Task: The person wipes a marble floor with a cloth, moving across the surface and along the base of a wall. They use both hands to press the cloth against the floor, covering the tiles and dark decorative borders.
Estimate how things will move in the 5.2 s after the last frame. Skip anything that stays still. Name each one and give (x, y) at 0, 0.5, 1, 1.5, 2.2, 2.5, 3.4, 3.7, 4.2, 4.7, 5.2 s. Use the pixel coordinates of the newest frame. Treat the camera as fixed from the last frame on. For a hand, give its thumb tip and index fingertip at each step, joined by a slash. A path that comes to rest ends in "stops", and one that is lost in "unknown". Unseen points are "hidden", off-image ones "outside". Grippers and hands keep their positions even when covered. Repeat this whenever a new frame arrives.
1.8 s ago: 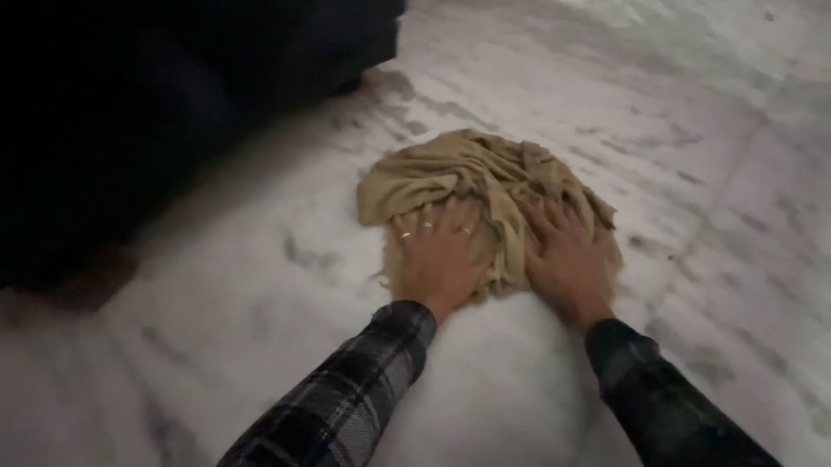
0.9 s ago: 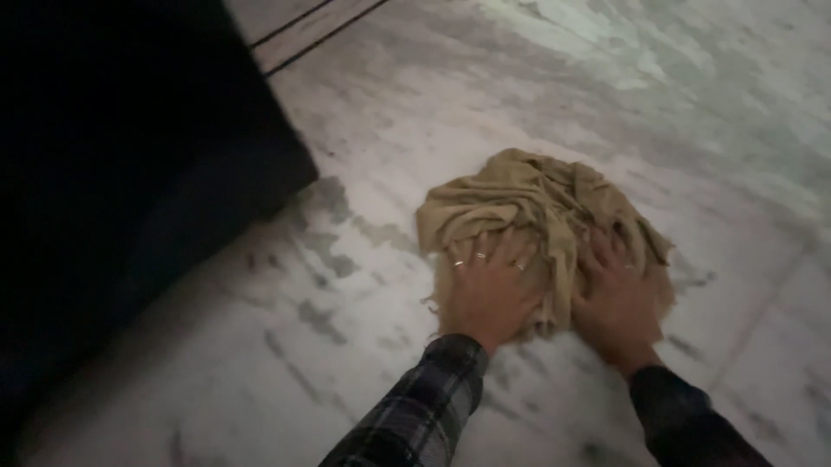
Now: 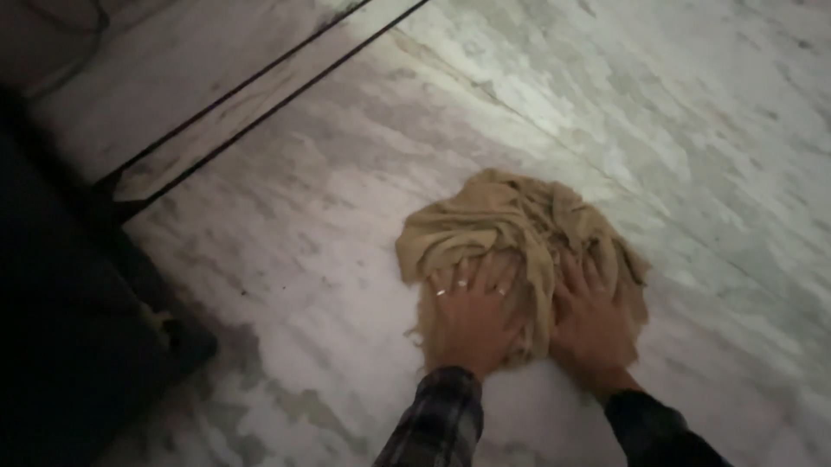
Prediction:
tan cleaning cloth: (522, 263) (539, 205) (548, 163) (546, 142) (541, 115) (540, 96) (549, 45) (550, 29) (552, 25) (547, 6) outside
left hand: (529, 317)/(515, 262) (547, 236)/(532, 197) (552, 202)/(538, 168) (554, 181)/(537, 144) (555, 140)/(539, 102) (552, 119)/(541, 85) (556, 68)/(544, 40) (558, 50)/(545, 24) (559, 34)/(548, 12) (555, 13)/outside (526, 2)/outside
right hand: (521, 311)/(542, 251) (537, 252)/(550, 206) (551, 201)/(560, 159) (562, 175)/(553, 144) (573, 142)/(576, 146) (577, 136)/(579, 138) (572, 79)/(559, 54) (570, 60)/(556, 36) (573, 62)/(564, 46) (585, 43)/(587, 52) (539, 11)/outside

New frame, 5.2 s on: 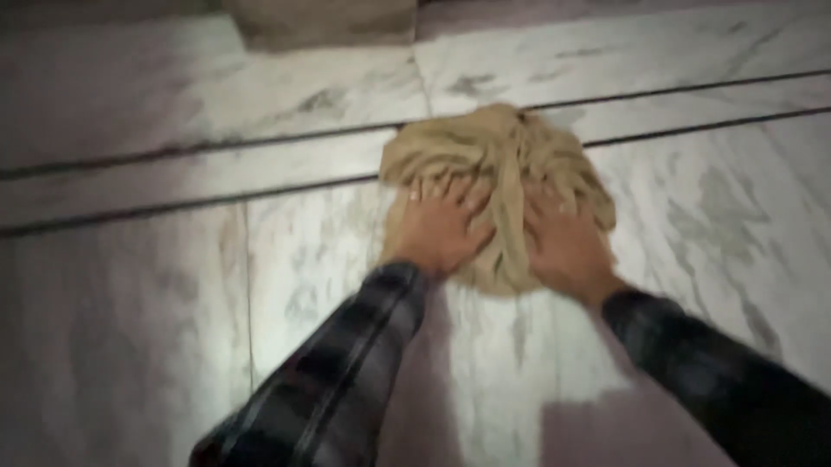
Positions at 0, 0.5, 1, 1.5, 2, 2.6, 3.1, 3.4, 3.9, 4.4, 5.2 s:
tan cleaning cloth: (499, 197) (493, 144) (490, 225) (444, 346) (374, 180) (418, 400) (417, 295) (447, 217) (503, 355) (478, 236) (585, 286)
left hand: (493, 224)/(488, 173) (486, 182)/(474, 139) (487, 273)/(470, 220) (430, 413)/(410, 349) (363, 222)/(338, 178) outside/(396, 426) (424, 356)/(399, 297) (443, 269)/(419, 217) outside/(482, 390) (490, 291)/(469, 227) (576, 374)/(566, 303)
right hand: (515, 241)/(512, 194) (508, 180)/(498, 148) (515, 270)/(496, 228) (493, 389)/(456, 347) (416, 198)/(399, 163) (476, 448)/(431, 398) (471, 328)/(435, 287) (503, 234)/(485, 193) (545, 394)/(530, 339) (524, 275)/(496, 232) (616, 331)/(616, 294)

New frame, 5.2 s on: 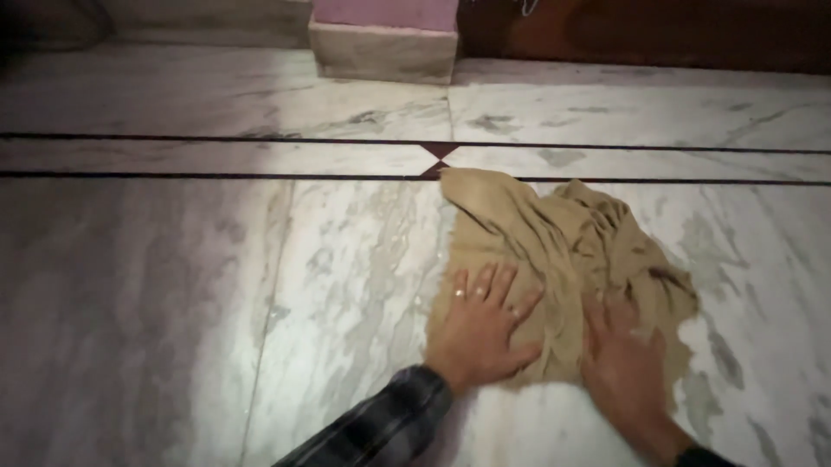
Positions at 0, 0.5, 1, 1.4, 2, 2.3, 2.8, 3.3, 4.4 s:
tan cleaning cloth: (558, 283) (500, 275) (538, 190) (540, 169) (531, 145) (528, 131) (530, 111) (515, 77) (636, 81)
left hand: (537, 350)/(536, 289) (487, 331)/(477, 275) (530, 222)/(517, 184) (530, 194)/(518, 153) (522, 164)/(508, 135) (523, 146)/(505, 118) (528, 122)/(505, 98) (504, 85)/(482, 69) (643, 88)/(628, 75)
right hand: (586, 332)/(591, 301) (525, 318)/(514, 280) (546, 221)/(543, 196) (554, 198)/(550, 174) (541, 176)/(537, 154) (538, 158)/(533, 132) (543, 136)/(535, 118) (518, 96)/(508, 76) (650, 102)/(644, 88)

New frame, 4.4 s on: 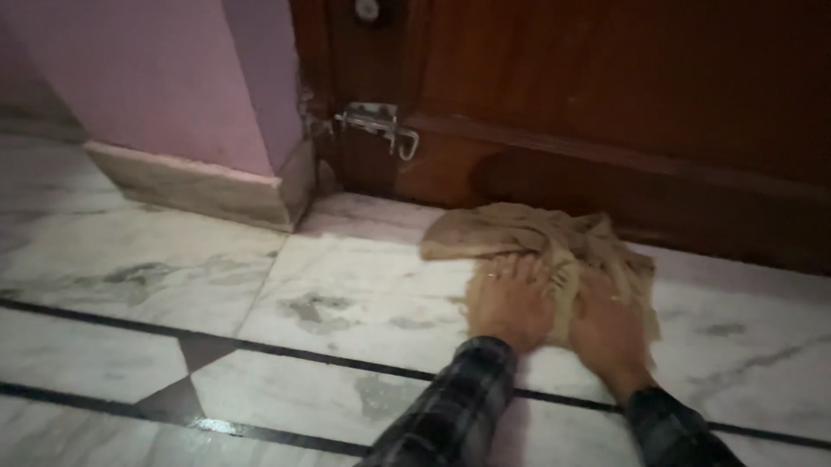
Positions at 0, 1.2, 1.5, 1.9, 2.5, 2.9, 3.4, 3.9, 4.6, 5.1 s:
tan cleaning cloth: (552, 270) (527, 271) (639, 307) (577, 314) (642, 295) (723, 296) (773, 304) (818, 306) (824, 307) outside
left hand: (550, 291)/(540, 262) (531, 298)/(512, 261) (635, 338)/(628, 295) (536, 338)/(535, 289) (632, 319)/(618, 279) (724, 310)/(706, 296) (771, 319)/(748, 313) (808, 315)/(784, 318) (828, 312)/(797, 321) (827, 332)/(807, 327)
right hand: (571, 303)/(570, 276) (559, 303)/(549, 281) (677, 339)/(676, 323) (569, 355)/(570, 309) (643, 328)/(647, 296) (732, 318)/(738, 304) (785, 325)/(788, 319) (825, 343)/outside outside outside

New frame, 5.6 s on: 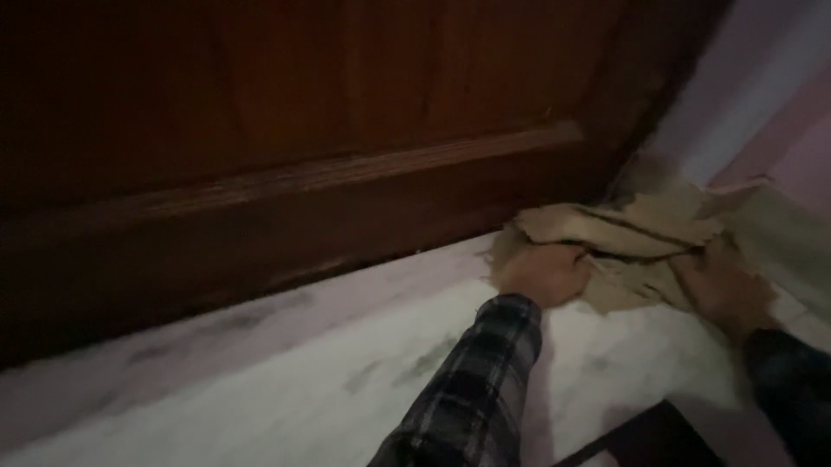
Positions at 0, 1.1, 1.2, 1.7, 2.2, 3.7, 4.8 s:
tan cleaning cloth: (623, 254) (637, 277) (650, 291) (669, 294) (744, 331) outside outside
left hand: (580, 267)/(575, 261) (599, 287)/(582, 272) (605, 296)/(582, 281) (668, 329)/(661, 303) (681, 327)/(662, 296) outside/(631, 441) outside
right hand: (668, 252)/(702, 243) (710, 297)/(733, 279) (712, 305)/(743, 295) (714, 291)/(721, 276) (827, 380)/outside outside outside

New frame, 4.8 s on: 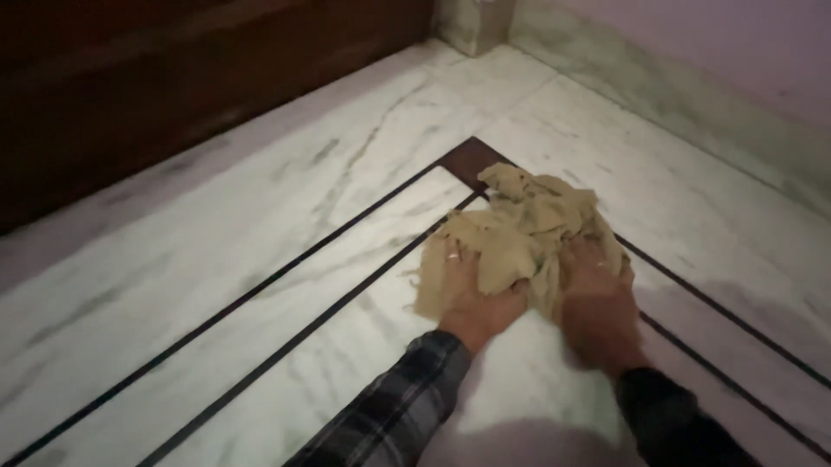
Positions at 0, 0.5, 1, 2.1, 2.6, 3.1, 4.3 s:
tan cleaning cloth: (526, 244) (602, 173) (619, 171) (629, 334) (690, 246) (701, 209) (760, 443)
left hand: (527, 277)/(508, 240) (605, 197)/(588, 166) (619, 203)/(597, 169) (615, 390)/(610, 342) (683, 283)/(648, 237) (698, 225)/(664, 200) outside/(665, 399)
right hand: (534, 283)/(560, 247) (619, 193)/(635, 176) (634, 191)/(650, 172) (651, 398)/(666, 351) (717, 293)/(723, 267) (714, 236)/(730, 221) outside/(800, 461)

